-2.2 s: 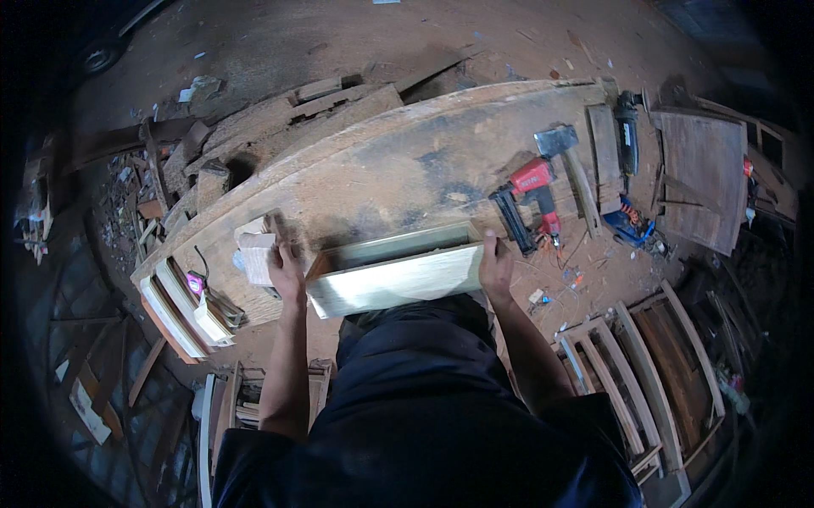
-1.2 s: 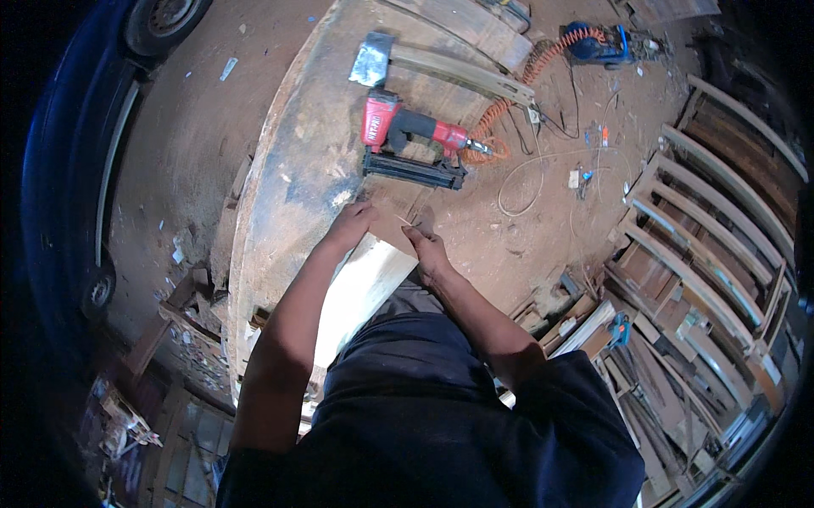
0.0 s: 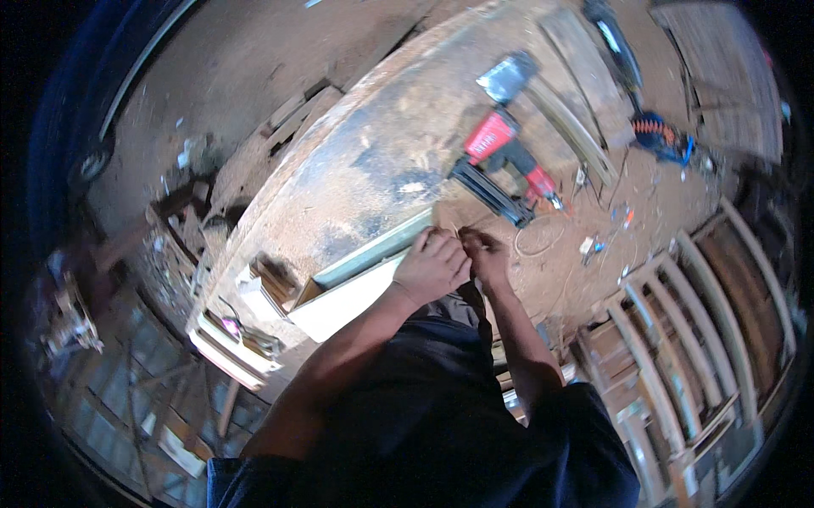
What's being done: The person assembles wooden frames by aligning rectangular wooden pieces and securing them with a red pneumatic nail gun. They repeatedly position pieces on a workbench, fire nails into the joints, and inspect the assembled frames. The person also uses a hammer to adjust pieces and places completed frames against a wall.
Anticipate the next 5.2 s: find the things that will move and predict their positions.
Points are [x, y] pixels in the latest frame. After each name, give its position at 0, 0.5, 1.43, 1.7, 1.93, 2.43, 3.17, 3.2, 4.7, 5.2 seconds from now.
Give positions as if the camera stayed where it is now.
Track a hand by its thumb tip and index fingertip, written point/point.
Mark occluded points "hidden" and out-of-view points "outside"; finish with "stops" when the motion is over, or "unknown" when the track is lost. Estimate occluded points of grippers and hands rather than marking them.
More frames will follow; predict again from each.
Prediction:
rectangular wooden frame: [360, 282] [366, 284] [368, 274] [372, 272] [372, 272] [373, 272] [374, 272] [373, 272] [296, 305] [303, 385]
red pneumatic nail gun: [501, 160] [506, 163] [490, 213] [489, 212] [488, 212] [490, 215] [489, 215] [489, 215] [533, 251] [467, 221]
left hand: [467, 263]/[458, 255] [474, 263]/[466, 255] [464, 262]/[459, 256] [462, 261]/[458, 257] [460, 261]/[457, 258] [460, 261]/[456, 257] [460, 260]/[454, 256] [460, 260]/[454, 256] [236, 320]/[242, 296] [278, 368]/[278, 353]
right hand: [475, 233]/[475, 226] [527, 180]/[529, 154] [502, 227]/[501, 231] [501, 227]/[506, 232] [500, 229]/[499, 228] [500, 231]/[507, 235] [501, 233]/[495, 232] [502, 233]/[495, 232] [539, 272]/[534, 260] [476, 247]/[477, 227]

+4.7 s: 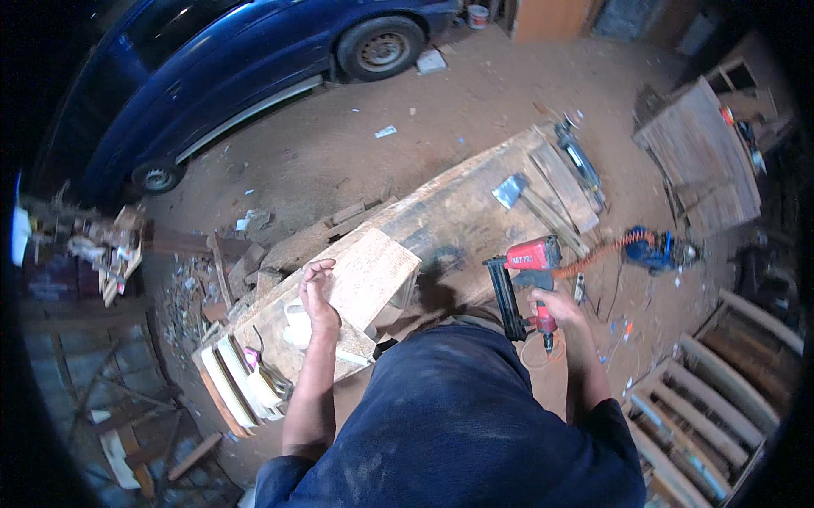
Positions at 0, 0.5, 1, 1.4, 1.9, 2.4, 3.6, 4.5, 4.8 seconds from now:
rectangular wooden frame: [369, 282] [343, 354] [355, 337] [360, 340] [355, 333] [351, 330] [348, 355] stops
red pneumatic nail gun: [525, 279] [483, 266] [480, 285] [481, 278] [442, 264] [418, 279] [376, 304] [369, 313] [376, 312]
left hand: [322, 276]/[332, 265] [340, 316]/[329, 330] [374, 367]/[361, 330] [368, 369]/[361, 334] [366, 345]/[355, 312] [363, 342]/[349, 312] [373, 342]/[355, 303] stops
right hand: [531, 297]/[527, 290] [488, 285]/[489, 276] [483, 303]/[485, 295] [484, 298]/[487, 290] [461, 289]/[449, 280] [442, 299]/[426, 293] [410, 334]/[399, 313] [400, 344]/[395, 323] [410, 345]/[407, 323]

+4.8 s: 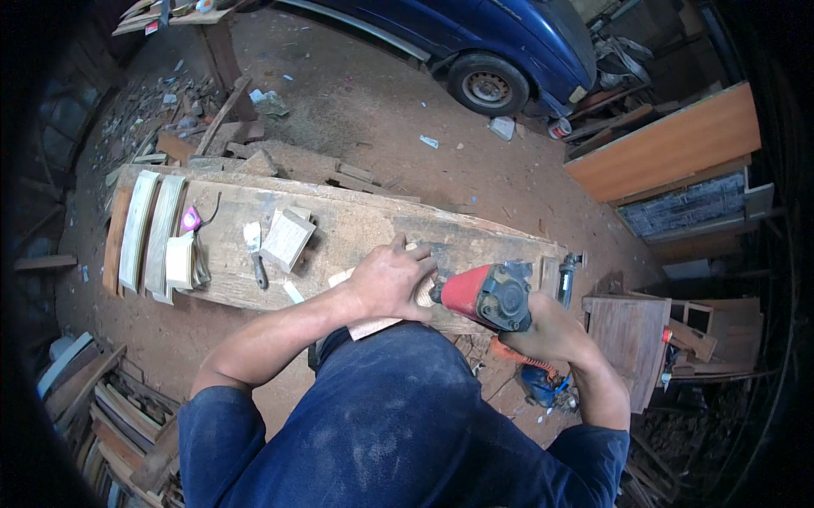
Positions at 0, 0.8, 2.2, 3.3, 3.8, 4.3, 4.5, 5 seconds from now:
rectangular wooden frame: [378, 310] [380, 312] [427, 275] [387, 284] [424, 278] [392, 295] [391, 296] [392, 288]
red pneumatic nail gun: [486, 295] [491, 308] [510, 303] [477, 304] stops
left hand: [428, 314]/[424, 266] [426, 316]/[424, 273] [370, 235]/[360, 256] [652, 428]/[670, 389] [444, 293]/[450, 247] [385, 280]/[387, 264] [388, 285]/[384, 266] [406, 261]/[391, 262]
right hand: [504, 336]/[502, 318] [504, 344]/[501, 323] [502, 325]/[507, 313] [435, 292]/[448, 274] [433, 291]/[437, 288] [440, 292]/[447, 293] [434, 304]/[445, 301] [431, 294]/[438, 287]

